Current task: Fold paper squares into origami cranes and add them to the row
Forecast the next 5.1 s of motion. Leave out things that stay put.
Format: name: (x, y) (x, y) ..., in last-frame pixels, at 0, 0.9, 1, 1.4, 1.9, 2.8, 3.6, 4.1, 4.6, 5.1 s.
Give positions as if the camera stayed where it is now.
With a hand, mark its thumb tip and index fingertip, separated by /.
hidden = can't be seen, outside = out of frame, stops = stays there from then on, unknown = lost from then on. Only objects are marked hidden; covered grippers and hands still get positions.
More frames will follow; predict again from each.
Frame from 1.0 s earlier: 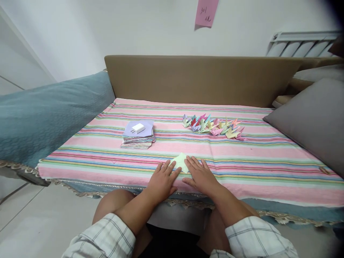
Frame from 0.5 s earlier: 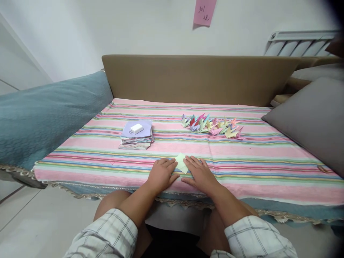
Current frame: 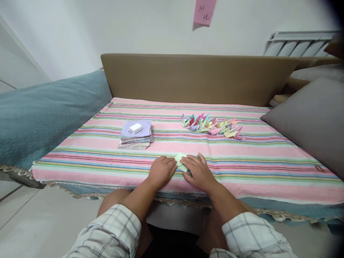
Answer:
light green origami paper: (181, 162) (181, 153) (180, 155) (179, 163) (175, 163) (173, 163) (174, 162) (175, 162) (175, 162) (176, 160)
left hand: (177, 167)/(178, 164) (179, 157)/(179, 154) (179, 156)/(178, 156) (182, 163)/(176, 150) (172, 159)/(171, 149) (166, 162)/(169, 160) (171, 165)/(174, 162) (178, 179)/(176, 167) (178, 172)/(177, 158) (179, 169)/(177, 150)
right hand: (184, 172)/(179, 162) (185, 158)/(182, 155) (184, 160)/(182, 155) (186, 157)/(191, 156) (181, 164)/(180, 162) stops

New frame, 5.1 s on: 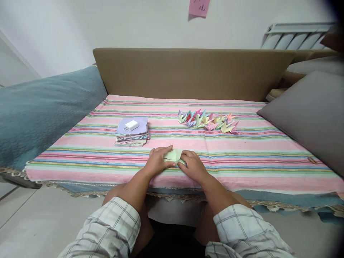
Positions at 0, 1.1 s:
left hand: (176, 165)/(174, 146) (177, 165)/(178, 161)

